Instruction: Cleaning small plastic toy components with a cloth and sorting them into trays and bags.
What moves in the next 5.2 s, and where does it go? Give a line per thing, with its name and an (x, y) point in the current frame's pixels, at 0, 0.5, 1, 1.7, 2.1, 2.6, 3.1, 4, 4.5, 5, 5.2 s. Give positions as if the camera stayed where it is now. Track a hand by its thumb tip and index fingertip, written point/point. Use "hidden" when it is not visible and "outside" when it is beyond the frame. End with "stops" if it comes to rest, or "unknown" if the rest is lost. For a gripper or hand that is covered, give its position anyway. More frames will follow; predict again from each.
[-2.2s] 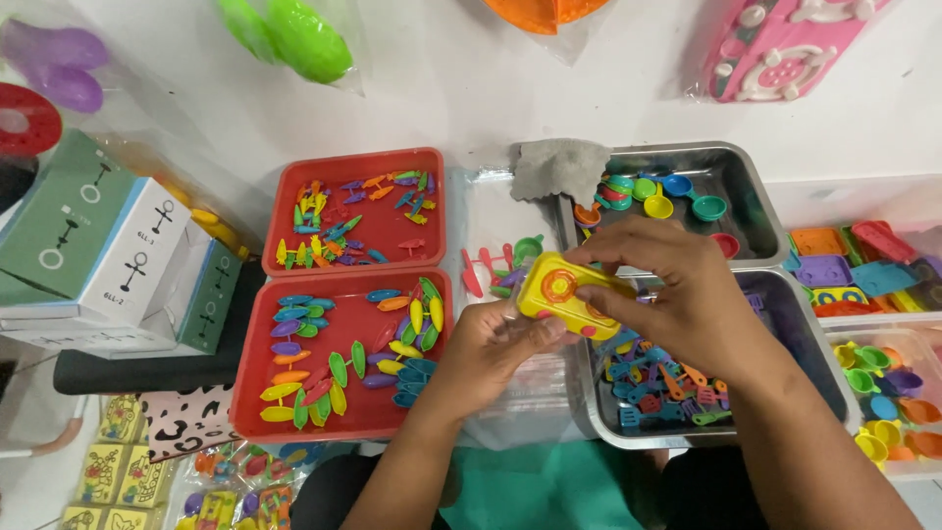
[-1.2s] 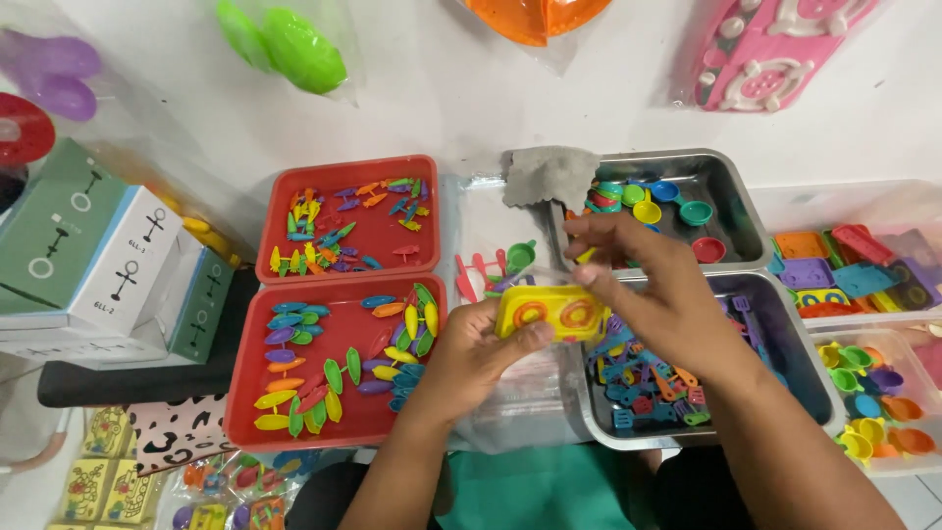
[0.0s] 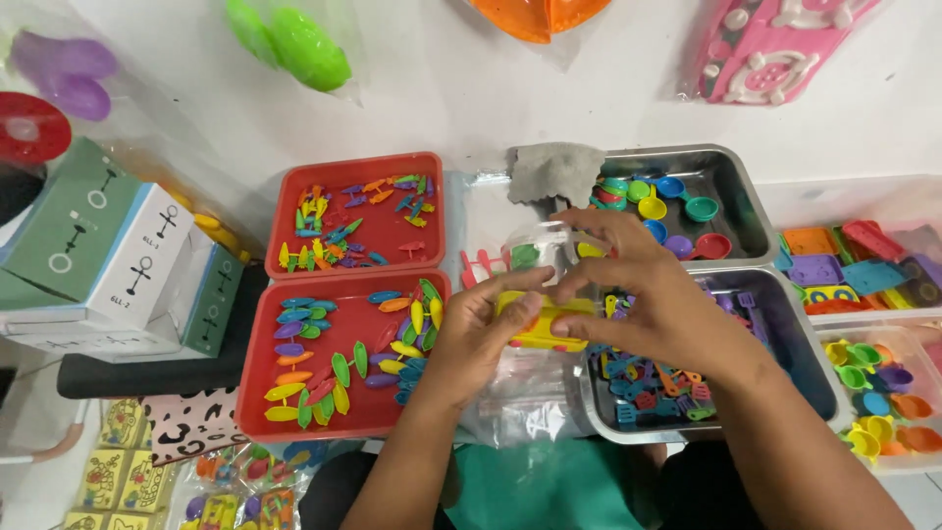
yellow toy stove: (545, 321) (548, 305) (566, 301) (546, 294) (552, 316) (570, 313) (553, 313) (531, 338) (522, 346) (517, 416) (518, 423)
clear plastic bag: (533, 346) (542, 319) (573, 279) (550, 268) (555, 282) (567, 274) (558, 256) (543, 239) (513, 249) (512, 326) (516, 331)
left hand: (533, 305)/(546, 279) (515, 281)/(529, 261) (540, 245)/(562, 246) (531, 275)/(541, 251) (536, 285)/(548, 262) (550, 297)/(563, 275) (535, 287)/(548, 272) (527, 288)/(539, 274) (490, 268)/(495, 236) (507, 297)/(520, 287) (497, 296)/(509, 278)
right hand: (561, 335)/(558, 309) (584, 289)/(579, 278) (600, 275)/(595, 262) (590, 268)/(592, 254) (585, 295)/(587, 281) (598, 291)/(597, 278) (592, 295)/(591, 273) (575, 305)/(572, 281) (546, 341)/(538, 322) (542, 355)/(530, 328) (547, 341)/(541, 330)

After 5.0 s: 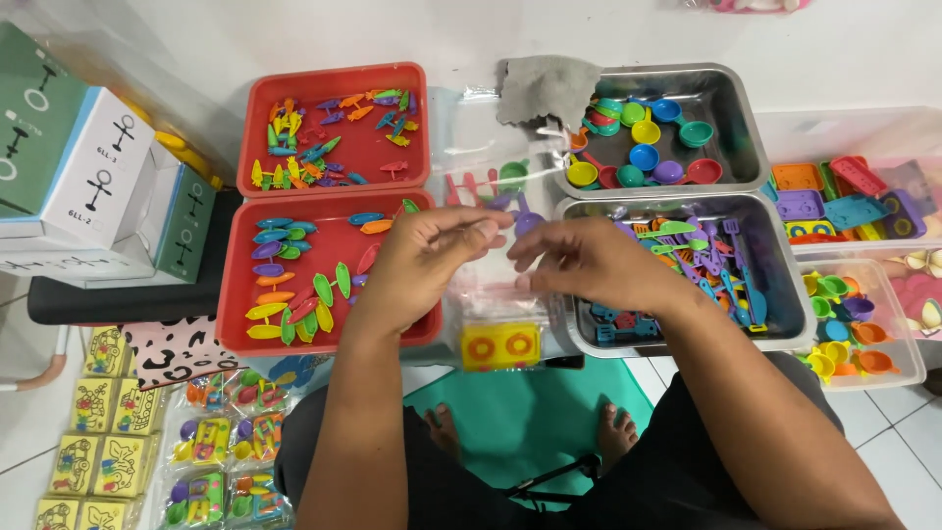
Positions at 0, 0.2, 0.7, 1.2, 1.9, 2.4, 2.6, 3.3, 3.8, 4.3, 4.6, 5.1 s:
clear plastic bag: (497, 258) (501, 263) (494, 259) (482, 263) (497, 274) (504, 265) (499, 261) (519, 289) (524, 284) (522, 287) (522, 284) (528, 280)
purple toy vegetable pair: (505, 200) (505, 200) (505, 200) (482, 212) (497, 225) (512, 212) (542, 176) (561, 190) (555, 196) (542, 212) (527, 222) (517, 221)
left hand: (493, 226)/(507, 216) (482, 225)/(495, 207) (469, 223)/(480, 209) (461, 226)/(475, 212) (497, 220)/(507, 215) (500, 218)/(505, 205) (499, 215)/(513, 202) (540, 257)/(556, 239) (544, 257)/(557, 239) (543, 253)/(551, 241) (540, 250)/(550, 240) (532, 242)/(543, 226)
right hand: (527, 287)/(515, 260) (532, 273)/(527, 262) (518, 224)/(538, 209) (518, 221)/(521, 204) (533, 236)/(542, 226) (541, 233)/(538, 209) (581, 189)/(577, 163) (588, 196)/(578, 181) (571, 201)/(567, 187) (546, 211)/(548, 204) (539, 224)/(539, 214) (555, 207)/(548, 195)

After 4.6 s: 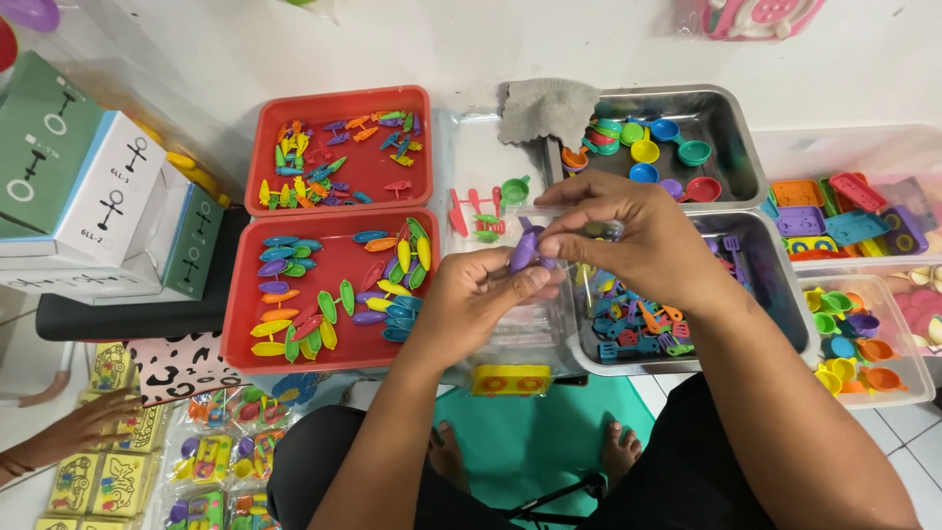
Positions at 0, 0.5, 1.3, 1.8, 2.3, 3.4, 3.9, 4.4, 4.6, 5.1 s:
yellow toy stove: (511, 380) (521, 373) (525, 357) (538, 331) (544, 316) (555, 287) (552, 283) (555, 289) (555, 284) (540, 269)
clear plastic bag: (527, 306) (533, 302) (554, 285) (579, 239) (571, 179) (595, 172) (581, 184) (562, 215) (567, 210) (546, 229)
purple toy vegetable pair: (533, 253) (525, 250) (553, 238) (545, 249) (536, 260) (544, 247) (535, 239) (531, 267) (529, 263) (515, 287)
left hand: (544, 272)/(554, 262) (536, 265)/(547, 249) (553, 308)/(569, 281) (555, 300)/(572, 273) (544, 293)/(564, 278) (545, 329)/(554, 304) (549, 318)/(556, 294) (552, 325)/(561, 292) (553, 328)/(563, 291) (545, 313)/(536, 250)
right hand: (543, 248)/(543, 237) (558, 231)/(552, 219) (577, 236)/(582, 211) (582, 244)/(577, 230) (570, 252)/(564, 215) (579, 244)/(578, 221) (569, 233)/(571, 209) (571, 242)/(565, 222) (576, 217)/(566, 197) (557, 246)/(551, 232)

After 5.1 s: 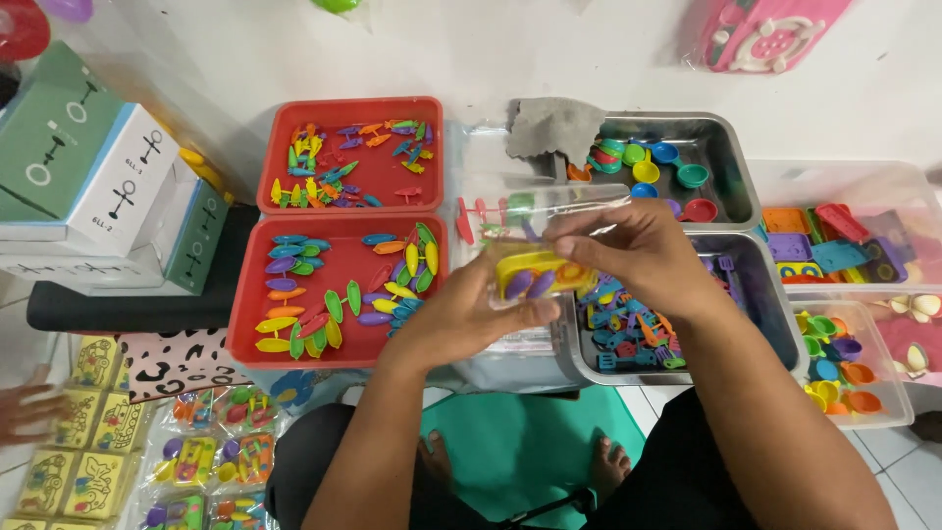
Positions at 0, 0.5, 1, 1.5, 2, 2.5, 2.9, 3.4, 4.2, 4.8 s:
yellow toy stove: (543, 274) (504, 343) (493, 334) (490, 335) (513, 333) (514, 333) (512, 332) (526, 325) (527, 325) (521, 330)
clear plastic bag: (551, 236) (492, 264) (474, 249) (478, 253) (505, 268) (511, 268) (521, 266) (537, 264) (532, 260) (512, 236)
purple toy vegetable pair: (528, 284) (494, 354) (483, 345) (479, 343) (498, 345) (499, 343) (497, 341) (509, 335) (510, 335) (505, 346)
green toy vegetable pair: (493, 231) (502, 219) (511, 209) (518, 200) (519, 232) (595, 216) (592, 227) (584, 238) (566, 250) (554, 232)
left hand: (550, 315)/(539, 257) (490, 234)/(499, 210) (472, 226)/(467, 169) (474, 227)/(493, 197) (507, 249)/(514, 220) (515, 248)/(538, 232) (528, 261)/(548, 246) (539, 277)/(560, 259) (547, 276)/(551, 251) (543, 280)/(535, 196)
right hand: (561, 253)/(555, 239) (514, 308)/(497, 295) (502, 249)/(513, 228) (550, 218)/(545, 195) (541, 252)/(533, 235) (602, 212)/(609, 194) (605, 210)/(606, 198) (601, 224)/(607, 214) (589, 244)/(586, 221) (548, 294)/(540, 280)

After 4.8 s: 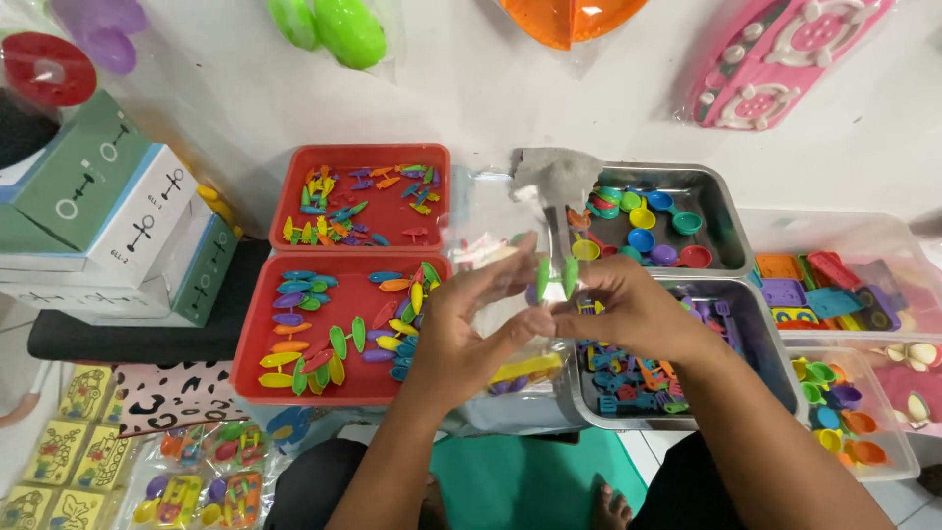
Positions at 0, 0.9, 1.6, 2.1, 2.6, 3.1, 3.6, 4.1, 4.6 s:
yellow toy stove: (525, 370) (554, 359) (539, 340) (540, 338) (536, 329) (545, 329) (540, 323) (536, 310) (538, 312)
clear plastic bag: (518, 280) (617, 247) (590, 221) (582, 236) (596, 222) (601, 211) (606, 202) (577, 211) (576, 213)
purple toy vegetable pair: (509, 384) (535, 360) (521, 344) (517, 336) (514, 328) (524, 331) (520, 319) stops
green toy vegetable pair: (556, 277) (651, 251) (565, 312) (561, 314) (562, 297) (565, 299) (567, 301) (559, 302) (559, 307)
left hand: (547, 322)/(540, 244) (557, 363)/(572, 332) (540, 341)/(556, 292) (543, 344)/(553, 273) (538, 347)/(544, 282) (543, 353)/(549, 296) (541, 341)/(547, 281) (541, 330)/(536, 278) (548, 332)/(544, 274)
right hand: (550, 335)/(542, 321) (669, 220)/(648, 200) (585, 307)/(567, 281) (579, 302)/(567, 286) (585, 290)/(576, 274) (584, 286)/(571, 276) (595, 269)/(579, 249) (573, 282)/(564, 249) (567, 287)/(559, 251)

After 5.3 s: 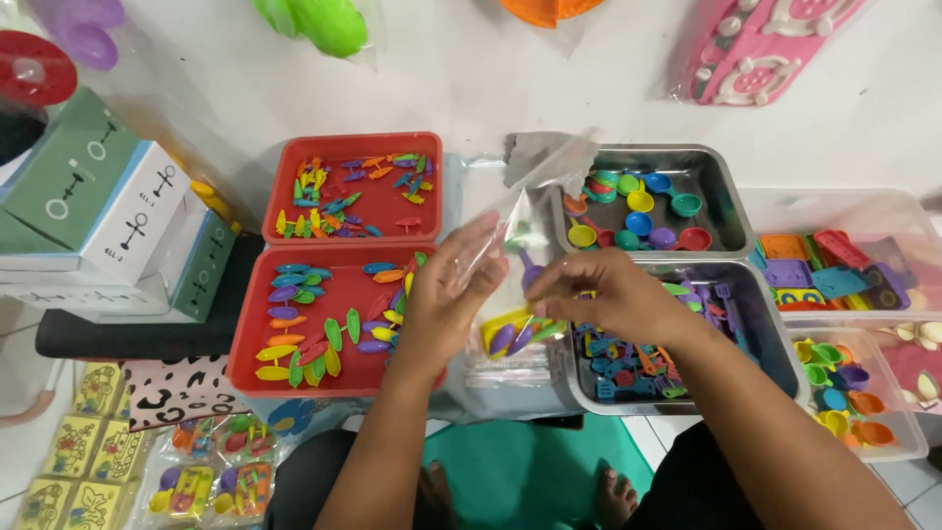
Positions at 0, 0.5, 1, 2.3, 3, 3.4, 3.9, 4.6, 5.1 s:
yellow toy stove: (523, 328) (492, 367) (482, 371) (494, 365) (515, 361) (513, 359) (511, 365) (534, 343) (535, 351)
clear plastic bag: (523, 250) (495, 289) (474, 283) (504, 293) (526, 294) (520, 303) (514, 306) (542, 250) (556, 219)
purple toy vegetable pair: (511, 339) (478, 377) (470, 379) (479, 376) (497, 370) (495, 367) (494, 373) (508, 355) (513, 358)
green toy vegetable pair: (548, 328) (508, 361) (501, 366) (509, 359) (531, 353) (530, 356) (528, 363) (543, 353) (552, 359)
pink-red toy utensil set: (483, 246) (483, 246) (480, 240) (593, 234) (574, 226) (535, 248) (523, 267) (551, 258) (552, 252)
left hand: (503, 266)/(500, 220) (473, 250)/(483, 227) (460, 243)/(469, 214) (505, 265)/(512, 238) (528, 289)/(529, 245) (529, 285)/(533, 253) (521, 267)/(525, 237) (552, 310)/(567, 303) (538, 313)/(555, 295)
right hand: (543, 313)/(530, 299) (529, 303)/(521, 274) (506, 231)/(504, 225) (633, 222)/(651, 193) (585, 237)/(609, 200) (553, 268)/(557, 227) (544, 281)/(543, 230) (566, 251)/(567, 205) (556, 259)/(547, 230)

